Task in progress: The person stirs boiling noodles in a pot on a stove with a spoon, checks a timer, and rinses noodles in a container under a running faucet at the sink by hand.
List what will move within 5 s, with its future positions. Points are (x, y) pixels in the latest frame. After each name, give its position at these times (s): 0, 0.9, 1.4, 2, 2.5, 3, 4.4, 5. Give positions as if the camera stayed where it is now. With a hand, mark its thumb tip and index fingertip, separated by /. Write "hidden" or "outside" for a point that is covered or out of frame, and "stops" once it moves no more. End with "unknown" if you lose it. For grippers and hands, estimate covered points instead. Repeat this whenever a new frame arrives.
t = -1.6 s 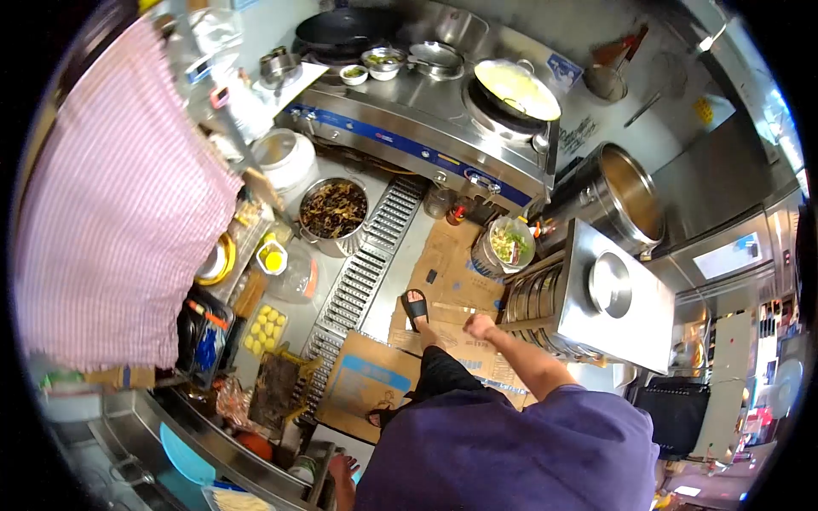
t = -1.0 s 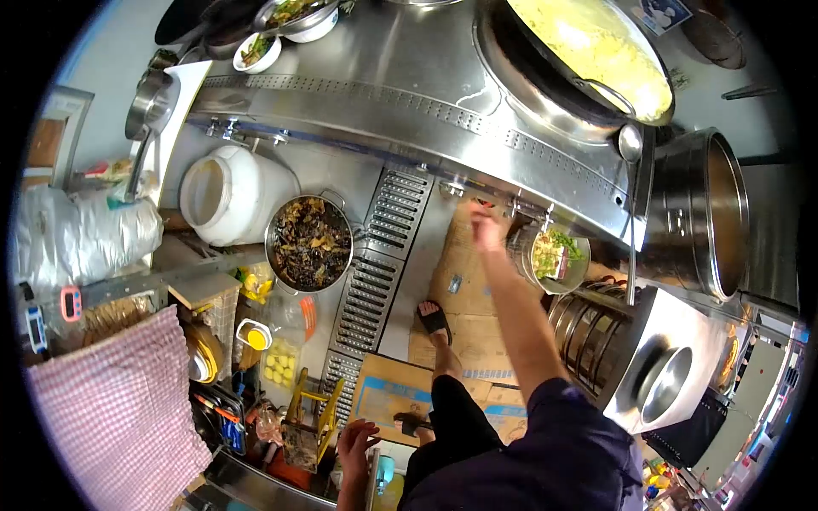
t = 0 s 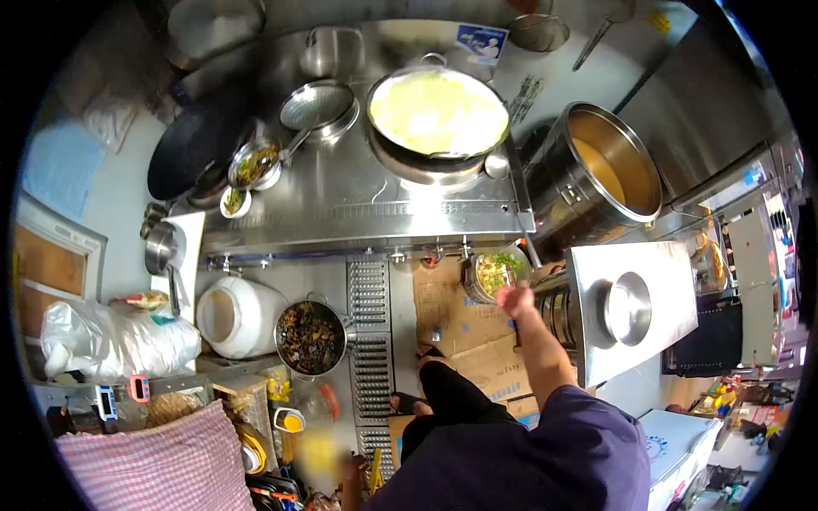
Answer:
long-handled metal ladle: (514, 211) (550, 153) (494, 109) (458, 134) (472, 133) (499, 89) (464, 133) (462, 85)
left hand: (357, 453)/(361, 451) (400, 337)/(396, 330) (378, 409)/(378, 409) (376, 398)/(371, 393) (375, 405)/(376, 403) (380, 401)/(375, 395) (378, 401)/(372, 393) (382, 399)/(379, 392)
right hand: (518, 281)/(499, 285) (562, 207)/(561, 207) (514, 136)/(516, 134) (483, 148)/(482, 146) (527, 152)/(513, 136) (531, 112)/(530, 103) (518, 142)/(504, 132) (523, 83)/(522, 83)

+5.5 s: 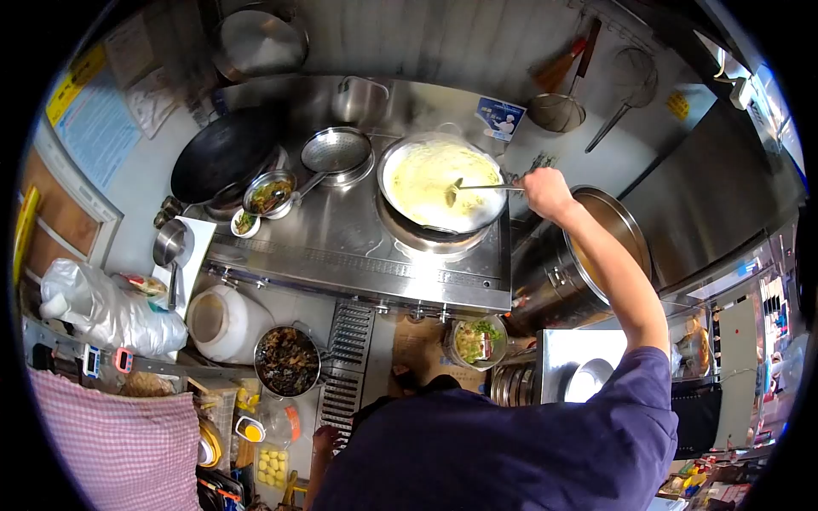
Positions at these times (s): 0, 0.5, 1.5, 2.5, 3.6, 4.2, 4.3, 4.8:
long-handled metal ladle: (484, 188) (506, 187) (473, 209) (468, 210) (460, 189) (464, 211) (467, 206) (485, 171)
right hand: (528, 190)/(533, 192) (555, 212)/(556, 202) (492, 243)/(489, 231) (487, 232)/(484, 221) (471, 214)/(468, 207) (490, 239)/(485, 232) (498, 235)/(492, 227) (525, 209)/(519, 207)

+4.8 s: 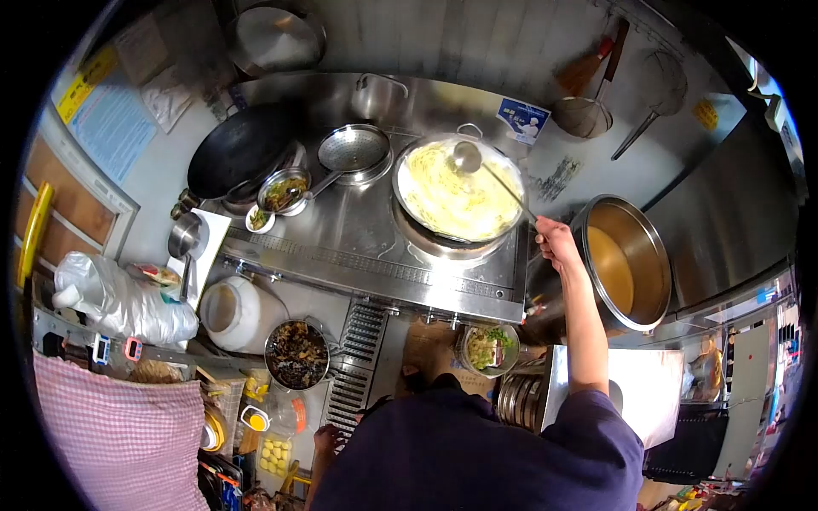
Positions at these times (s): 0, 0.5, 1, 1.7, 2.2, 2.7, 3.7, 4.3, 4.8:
long-handled metal ladle: (498, 181) (505, 189) (484, 220) (501, 172) (505, 165) (521, 164) (482, 221) (511, 208) (520, 287)
right hand: (539, 225)/(533, 222) (515, 227)/(518, 219) (493, 248)/(494, 240) (551, 216)/(543, 200) (548, 205)/(547, 191) (544, 204)/(547, 195) (494, 262)/(497, 253) (535, 274)/(538, 262) (513, 341)/(505, 349)

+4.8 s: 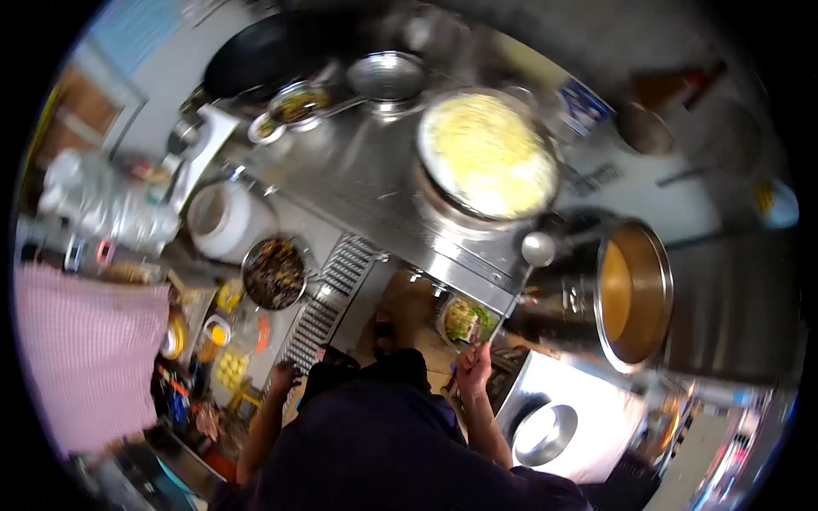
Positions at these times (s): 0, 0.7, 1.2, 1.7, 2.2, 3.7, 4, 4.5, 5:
left hand: (295, 369)/(296, 362) (285, 464)/(285, 461) outside outside outside stops
right hand: (490, 344)/(479, 349) (342, 374)/(345, 374) (226, 444)/(231, 442) (191, 508)/(188, 501) (195, 503)/(196, 500) outside outside (210, 510)/outside outside

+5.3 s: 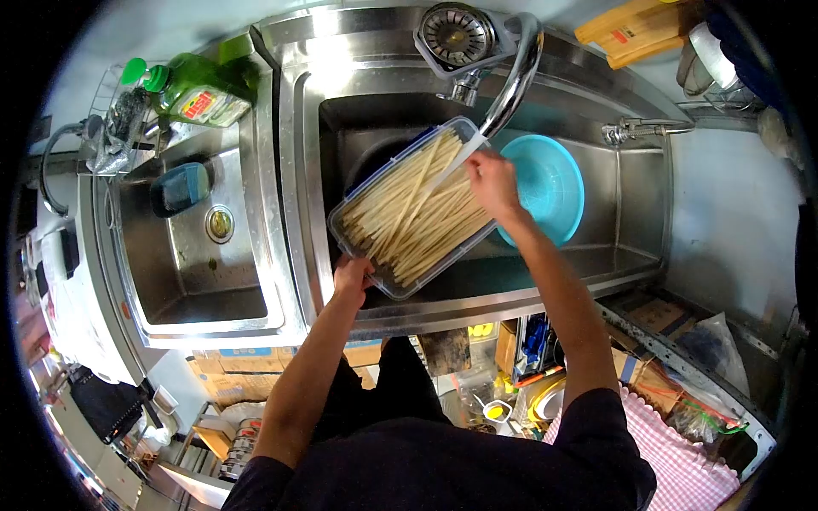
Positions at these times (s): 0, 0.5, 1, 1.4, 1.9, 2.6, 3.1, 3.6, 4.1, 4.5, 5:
clear plastic container of noodles: (421, 207) (422, 207) (423, 208) (425, 207) (425, 210) (470, 256) (468, 261) (494, 282) (517, 302) (535, 317) (528, 314)
left hand: (367, 260)/(364, 257) (369, 264)/(363, 258) (370, 265)/(365, 257) (369, 264)/(366, 259) (370, 264)/(365, 259) (375, 259)/(373, 270) (416, 292)/(414, 306) (487, 343)/(481, 348) (489, 339)/(482, 342) (493, 338)/(486, 339) (495, 334)/(486, 333)
right hand: (471, 168)/(466, 162) (417, 201)/(413, 169) (413, 223)/(402, 188) (423, 225)/(413, 192) (439, 240)/(432, 226) (507, 328)/(523, 323) (531, 488)/(529, 485) outside stops

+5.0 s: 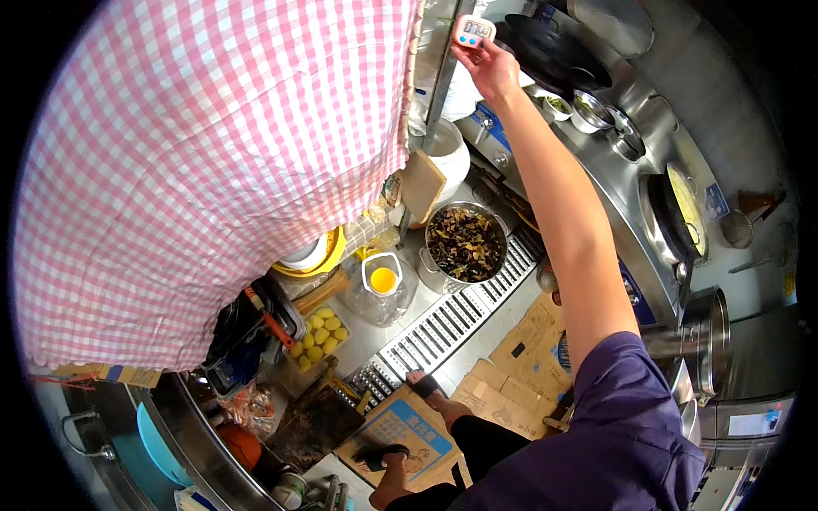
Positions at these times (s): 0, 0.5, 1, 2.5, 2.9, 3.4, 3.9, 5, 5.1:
clear plastic container of noodles: (196, 500) outside outside outside outside outside outside outside outside
left hand: (240, 472)/(248, 471) outside outside outside outside outside outside outside outside
right hand: (484, 40)/(471, 36) (392, 314)/(379, 295) outside outside outside outside outside unknown

